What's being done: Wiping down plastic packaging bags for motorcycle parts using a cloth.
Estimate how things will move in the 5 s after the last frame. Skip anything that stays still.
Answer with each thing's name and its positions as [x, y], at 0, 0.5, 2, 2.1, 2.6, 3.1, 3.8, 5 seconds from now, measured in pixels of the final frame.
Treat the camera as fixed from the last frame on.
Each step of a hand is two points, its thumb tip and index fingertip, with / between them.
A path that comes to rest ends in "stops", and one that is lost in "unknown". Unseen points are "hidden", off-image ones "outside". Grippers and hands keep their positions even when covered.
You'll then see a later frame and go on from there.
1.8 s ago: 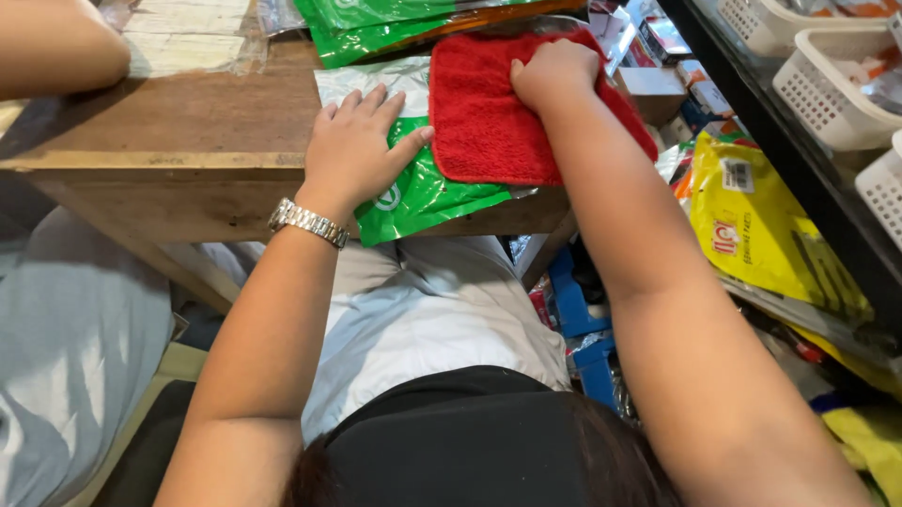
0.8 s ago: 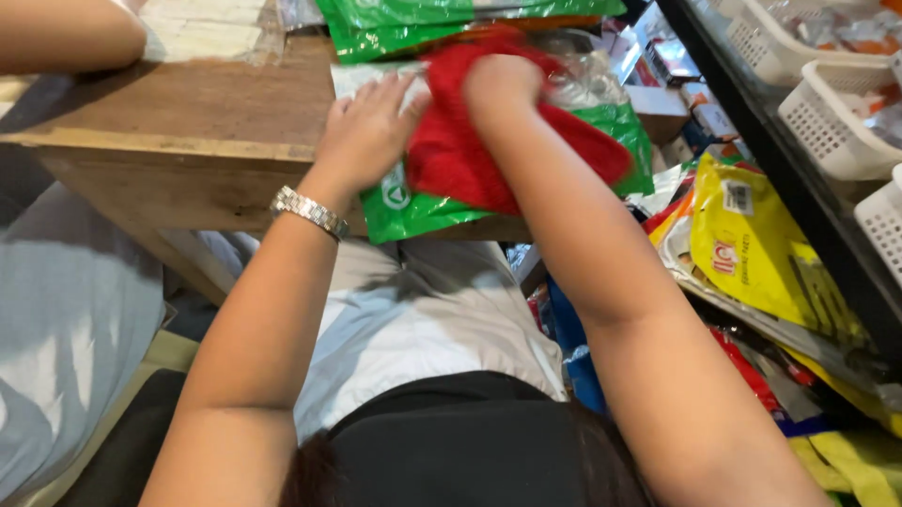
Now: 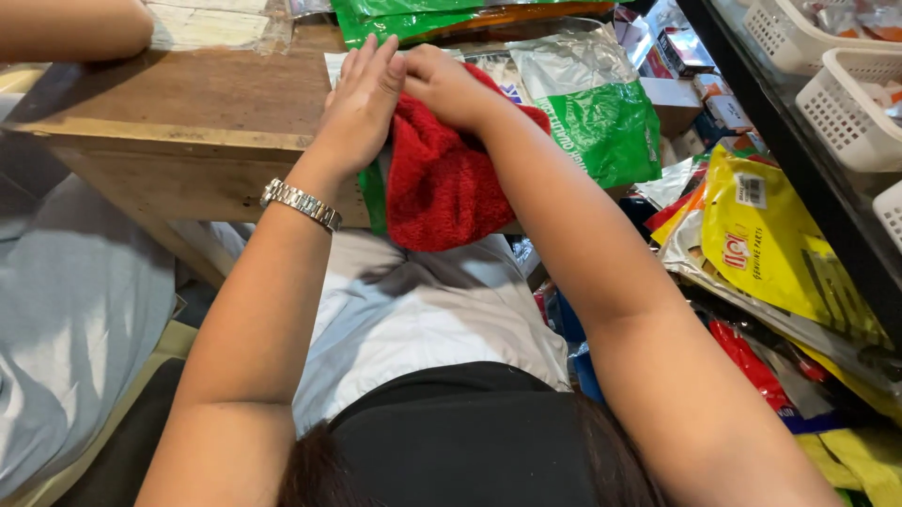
red cloth: [448, 162] [505, 132] [420, 149] [420, 147] [419, 149] [432, 162] [573, 169] [571, 152]
green and clear plastic parts bag: [543, 115] [414, 166] [552, 123] [550, 121] [553, 122] [549, 113] [499, 132] [493, 126]
left hand: [398, 69]/[394, 41] [438, 101]/[416, 68] [320, 23]/[350, 8] [318, 22]/[352, 10] [321, 25]/[352, 9] [329, 17]/[359, 10] [437, 111]/[411, 73] [436, 114]/[410, 75]
right hand: [395, 78]/[394, 73] [487, 58]/[496, 36] [370, 90]/[362, 75] [370, 76]/[363, 69] [368, 99]/[358, 80] [383, 110]/[371, 116] [565, 157]/[562, 113] [569, 139]/[572, 86]

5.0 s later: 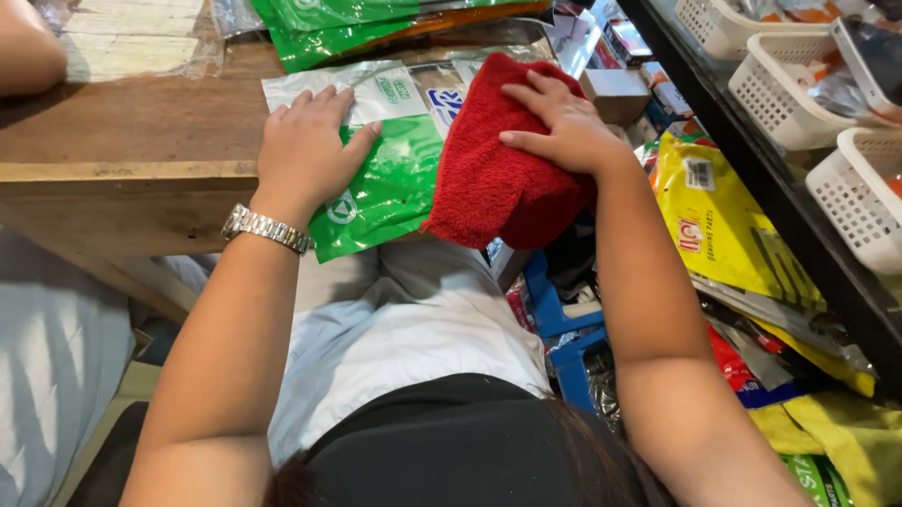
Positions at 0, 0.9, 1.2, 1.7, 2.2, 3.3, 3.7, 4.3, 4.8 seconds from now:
red cloth: [514, 152] [395, 173] [429, 155] [483, 140] [440, 185] [480, 163] [498, 195] [493, 199] [503, 186]
green and clear plastic parts bag: [434, 134] [533, 120] [524, 81] [379, 178] [449, 102] [382, 113] [434, 153] [434, 151] [426, 145]
left hand: [374, 127]/[345, 91] [299, 66]/[278, 36] [360, 97]/[312, 48] [378, 123]/[351, 99] [356, 107]/[335, 90] [368, 138]/[340, 100] [377, 141]/[348, 110] [377, 137]/[343, 107] [368, 138]/[336, 104]
right hand: [510, 140]/[508, 88] [310, 180]/[304, 101] [373, 129]/[369, 66] [449, 82]/[480, 47] [386, 206]/[366, 160] [459, 126]/[475, 94] [482, 203]/[510, 145] [488, 215]/[515, 155] [514, 146]/[554, 124]

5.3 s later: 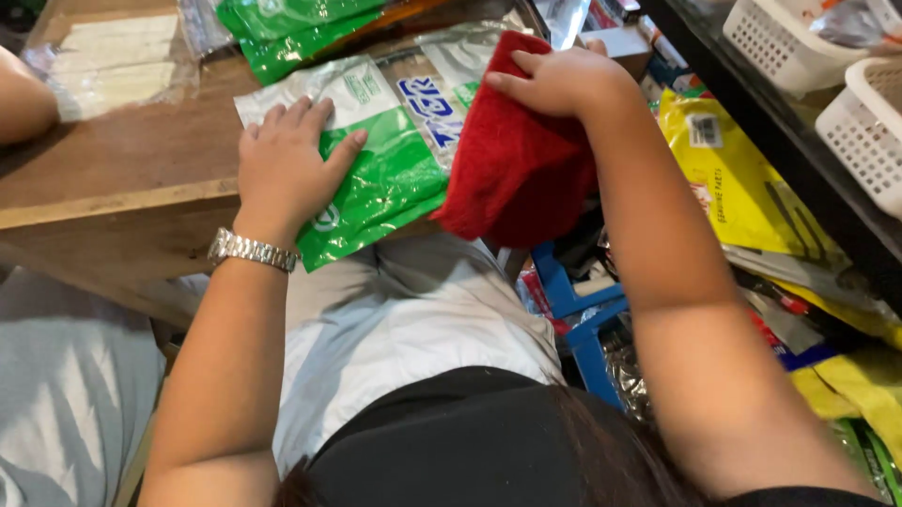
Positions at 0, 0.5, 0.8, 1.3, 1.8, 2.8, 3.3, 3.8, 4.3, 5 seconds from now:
red cloth: [524, 148] [505, 117] [488, 108] [469, 110] [482, 114] [513, 102] [475, 160] [428, 284] [389, 281] [463, 277]
green and clear plastic parts bag: [423, 130] [413, 129] [384, 141] [364, 151] [362, 157] [418, 131] [406, 105] [432, 143] [425, 147] [548, 139]
left hand: [360, 135]/[324, 101] [357, 136]/[320, 101] [355, 133]/[316, 100] [325, 133]/[306, 89] [316, 113]/[296, 81] [359, 139]/[331, 101] [334, 131]/[324, 98] [287, 99]/[287, 65] [293, 106]/[289, 71] [198, 85]/[221, 63]
right hand: [496, 78]/[520, 67] [445, 63]/[487, 46] [395, 82]/[404, 42] [421, 56]/[390, 35] [388, 84]/[387, 42] [466, 63]/[458, 29] [406, 246]/[392, 234] [400, 246]/[400, 277] [365, 217]/[350, 240] [491, 201]/[485, 181]

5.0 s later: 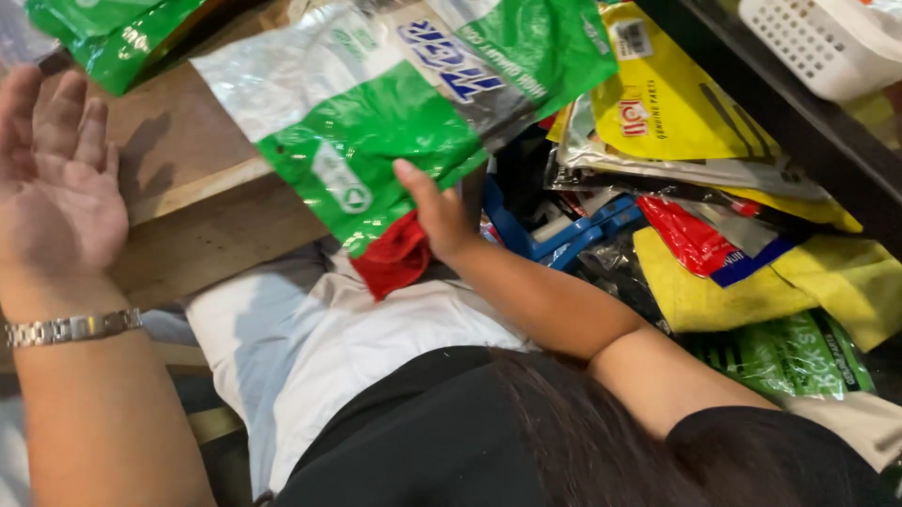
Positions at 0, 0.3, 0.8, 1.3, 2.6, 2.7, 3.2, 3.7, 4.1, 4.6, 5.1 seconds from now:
red cloth: [397, 256] [502, 209] [565, 160] [546, 156] [523, 152] [519, 127] outside outside [375, 74] [340, 96] [357, 77]
green and clear plastic parts bag: [430, 87] [570, 60] [666, 79] [643, 104] stops
green and clear plastic parts bag: [106, 21] [106, 21] [106, 21] [106, 21] outside outside outside [196, 50] [192, 156] [294, 153] [300, 145]
left hand: outside/[20, 81] [10, 128]/[32, 86] [41, 152]/[65, 108] [27, 145]/[42, 100] [222, 67]/[189, 21] [222, 70]/[191, 5] [220, 68]/[164, 5] [344, 192]/[312, 134] [347, 288]/[342, 245] [209, 147]/[179, 104] [207, 142]/[179, 101]
right hand: [405, 170]/[395, 149] [554, 124]/[543, 114] [695, 104]/[651, 61] [613, 94]/[592, 81] [562, 63]/[524, 27] [564, 30]/[515, 3] outside outside [289, 37]/[276, 27] [237, 17]/[246, 18] [280, 63]/[253, 47]

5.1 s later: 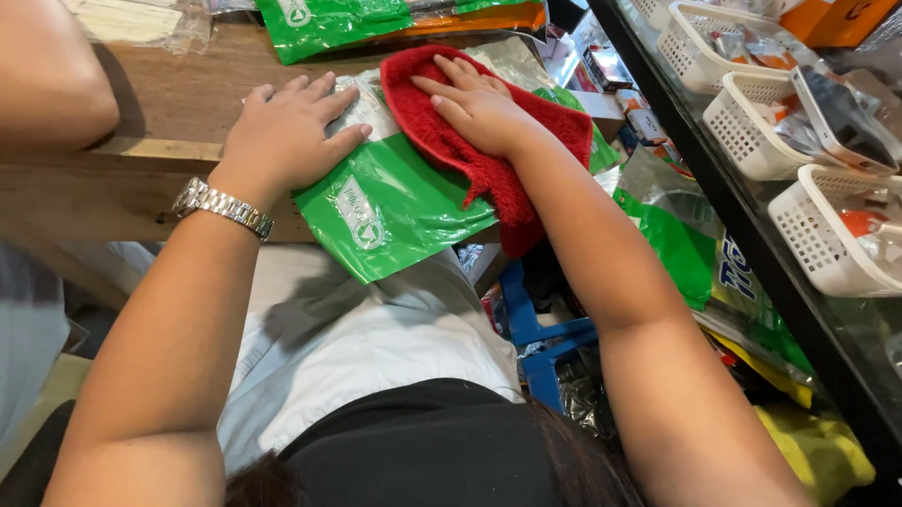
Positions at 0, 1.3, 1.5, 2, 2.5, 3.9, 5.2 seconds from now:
red cloth: [486, 138] [519, 131] [519, 131] [519, 130] [517, 136] [519, 158] [429, 238]
green and clear plastic parts bag: [430, 166] [442, 153] [442, 153] [442, 153] [437, 158] [440, 182] [527, 143]
left hand: [361, 130]/[351, 90] [363, 131]/[351, 87] [363, 131]/[351, 87] [364, 131]/[351, 87] [364, 131]/[356, 96] [406, 150]/[387, 104] [370, 106]/[362, 72]
right hand: [439, 102]/[420, 80] [479, 76]/[485, 52] [478, 75]/[484, 52] [478, 76]/[485, 53] [477, 75]/[491, 65] [466, 101]/[474, 67] [368, 202]/[383, 143]

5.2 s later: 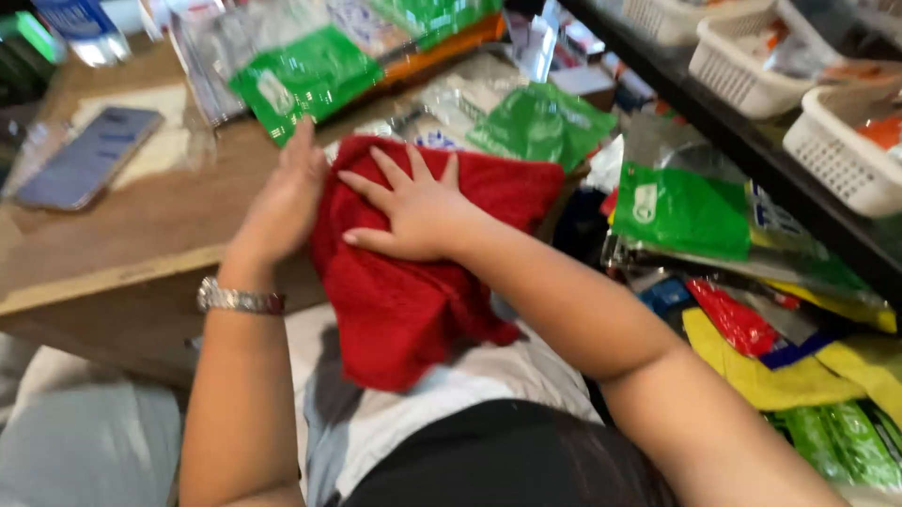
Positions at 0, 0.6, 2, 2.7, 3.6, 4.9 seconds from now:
red cloth: [420, 253] [411, 232] [499, 201] [470, 190] [453, 207] [474, 164]
green and clear plastic parts bag: [486, 130] [474, 126] [413, 216] [395, 227] [408, 155] [380, 216]
left hand: [318, 149]/[305, 117] [310, 148]/[303, 117] [372, 180]/[364, 173] [381, 170]/[367, 155] [357, 190]/[337, 150] [357, 195]/[335, 151]
right hand: [348, 240]/[348, 177] [320, 218]/[303, 182] [486, 151]/[507, 119] [505, 133]/[531, 100] [448, 210]/[448, 162] [422, 111]/[440, 77]

